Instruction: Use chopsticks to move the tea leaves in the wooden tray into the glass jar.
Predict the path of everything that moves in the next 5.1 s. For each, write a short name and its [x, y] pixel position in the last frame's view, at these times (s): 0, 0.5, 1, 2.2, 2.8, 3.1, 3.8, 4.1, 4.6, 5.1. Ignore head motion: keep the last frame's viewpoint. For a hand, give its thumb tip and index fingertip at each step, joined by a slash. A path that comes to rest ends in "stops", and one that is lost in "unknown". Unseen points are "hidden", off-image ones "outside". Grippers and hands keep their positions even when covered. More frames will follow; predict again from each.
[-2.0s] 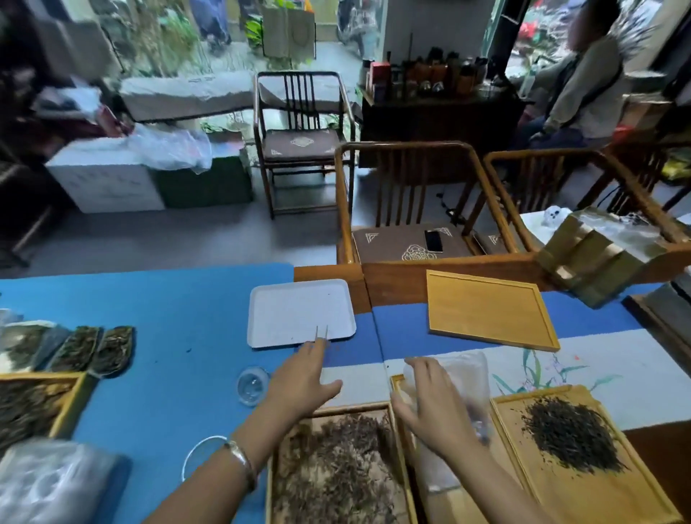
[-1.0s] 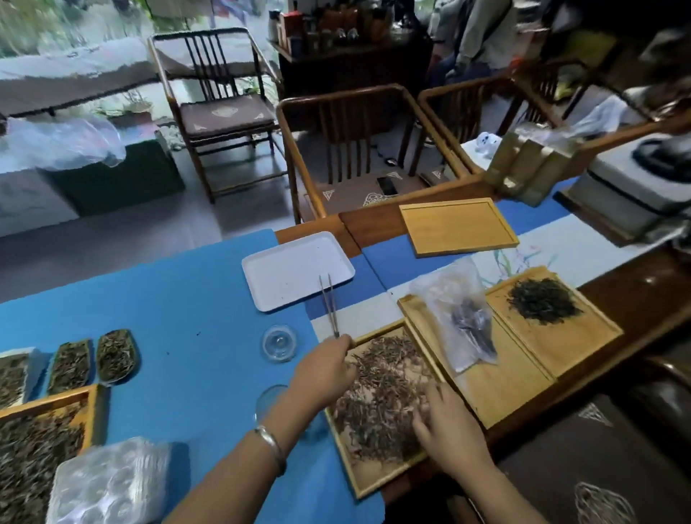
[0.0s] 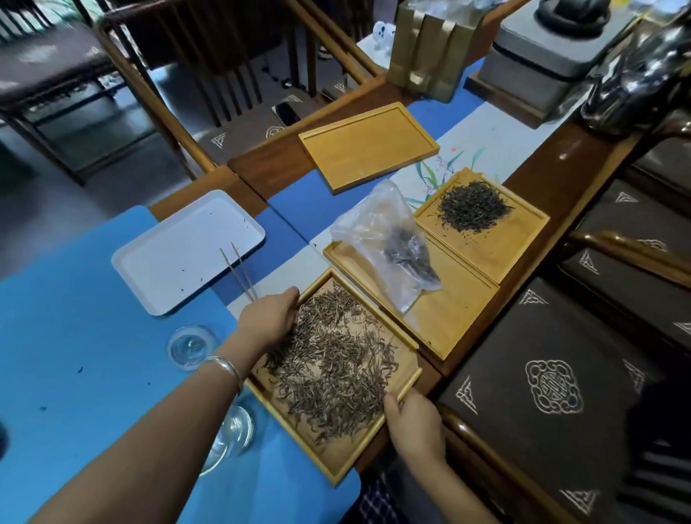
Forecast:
square wooden tray of tea leaves: [330, 371] [322, 349] [198, 360] [52, 445] [46, 461] [83, 454] [77, 465] [81, 459] [75, 450] [82, 450]
wooden tea tongs (chopsticks): [241, 274] [241, 274] [241, 274] [241, 274] [241, 274] [241, 281] [175, 395] [105, 508] [148, 471] [139, 459]
left hand: [294, 305]/[291, 300] [243, 301]/[241, 295] [30, 365]/[31, 374] outside outside outside outside outside outside outside
right hand: [390, 390]/[394, 410] [402, 329]/[419, 357] [264, 302]/[293, 327] [109, 415]/[119, 444] [240, 302]/[250, 320] [231, 292]/[250, 285] [191, 408]/[175, 400] [134, 512]/[120, 489] [170, 480]/[160, 456] [161, 474]/[155, 450]

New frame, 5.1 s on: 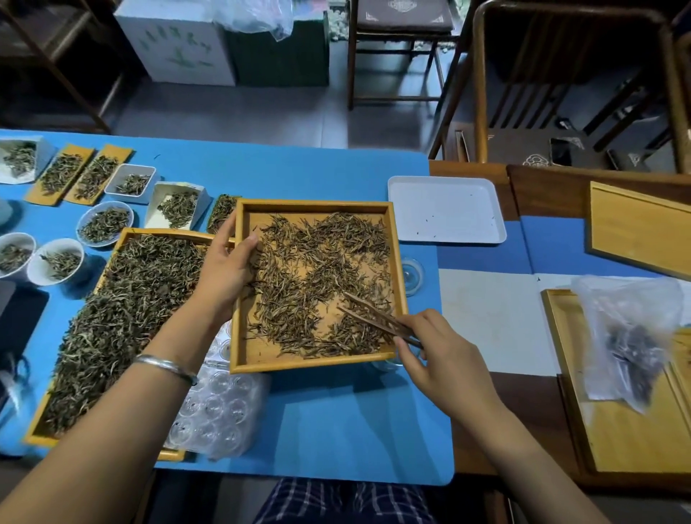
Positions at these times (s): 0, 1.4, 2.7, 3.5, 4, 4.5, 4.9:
square wooden tray of tea leaves: [317, 282] [320, 270] [321, 264] stops
wooden tea tongs (chopsticks): [383, 321] [407, 339] [397, 337] [372, 319] [355, 324] [395, 348] [419, 358]
left hand: [257, 233]/[240, 208] [264, 214]/[251, 192] [266, 210]/[257, 189] [269, 209]/[260, 187] stops
right hand: [396, 342]/[397, 325] [414, 362]/[414, 343] [409, 354]/[404, 332] [385, 343]/[383, 321] [364, 345]/[363, 327] [401, 380]/[402, 356] [427, 388]/[426, 369]

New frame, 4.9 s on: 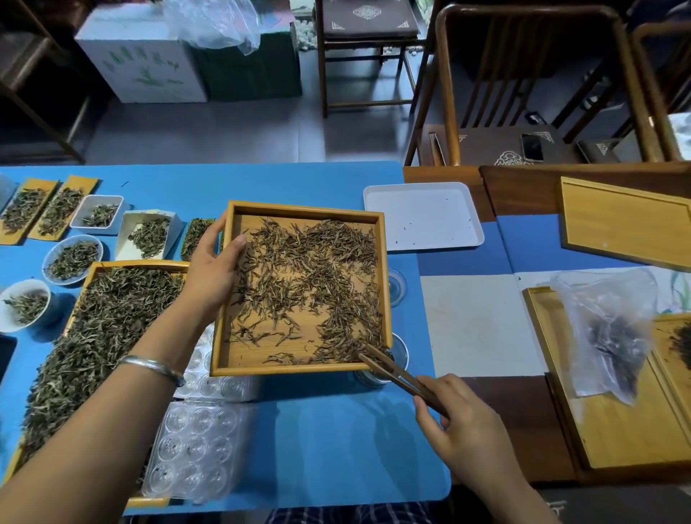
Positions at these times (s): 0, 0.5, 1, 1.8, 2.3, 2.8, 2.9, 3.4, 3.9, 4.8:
wooden tea tongs (chopsticks): [402, 378] [394, 373] [400, 380] [385, 356] [405, 379] [388, 365] [391, 363] [402, 368] [408, 371] [383, 295]
right hand: [413, 407]/[410, 387] [407, 402]/[407, 384] [413, 410]/[414, 392] [400, 386]/[405, 369] [424, 417]/[428, 394] [413, 386]/[414, 370] [417, 385]/[416, 370] [431, 392]/[431, 373] [441, 403]/[436, 381] [390, 311]/[399, 308]

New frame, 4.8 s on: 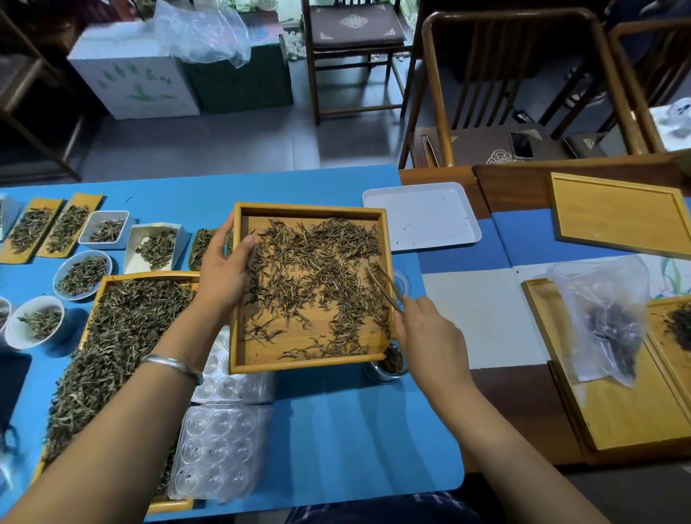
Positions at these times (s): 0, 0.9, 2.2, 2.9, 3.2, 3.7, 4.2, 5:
wooden tea tongs (chopsticks): [390, 293] [413, 372] [390, 281] [401, 344] [408, 367] [413, 368] [398, 346] [410, 363]
right hand: [398, 307]/[406, 305] [427, 403]/[431, 385] [396, 293]/[397, 293] [414, 384]/[414, 354] [431, 405]/[425, 378] [436, 409]/[429, 379] [423, 378]/[417, 352] [441, 398]/[431, 373]

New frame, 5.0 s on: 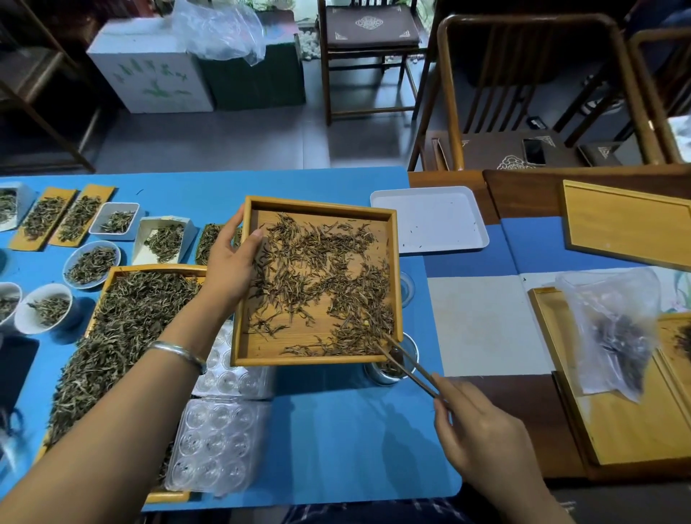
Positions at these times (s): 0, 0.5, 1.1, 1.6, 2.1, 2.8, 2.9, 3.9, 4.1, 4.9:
wooden tea tongs (chopsticks): [411, 366] [333, 350] [402, 351] [426, 373] [401, 337] [418, 378] [416, 371] [401, 340] [410, 352] [404, 346]
left hand: [261, 231]/[246, 208] [261, 231]/[248, 209] [262, 228]/[250, 203] [261, 229]/[249, 205] [260, 228]/[250, 204] [258, 229]/[247, 204] [258, 228]/[248, 203] [262, 212]/[248, 188] [260, 214]/[248, 190] [260, 217]/[248, 191]
right hand: [440, 404]/[431, 377] [377, 368]/[361, 343] [451, 375]/[429, 347] [470, 396]/[458, 372] [421, 380]/[427, 353] [440, 410]/[437, 390] [440, 406]/[438, 383] [420, 381]/[426, 353] [426, 394]/[427, 365] [426, 382]/[426, 358]

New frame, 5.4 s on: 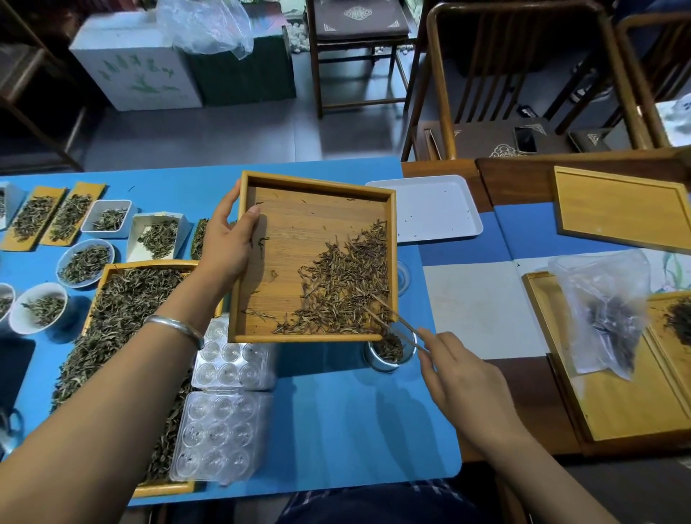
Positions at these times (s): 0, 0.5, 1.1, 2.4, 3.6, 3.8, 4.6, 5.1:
wooden tea tongs (chopsticks): [398, 325] [410, 345] [297, 322] [395, 341] [378, 337] [396, 343] [353, 330] [407, 329]
right hand: [424, 359]/[423, 333] [436, 383]/[435, 355] [339, 341]/[327, 316] [420, 380]/[417, 350] [398, 370]/[394, 342] [417, 376]/[412, 349] [389, 347]/[379, 325] [453, 354]/[437, 327]

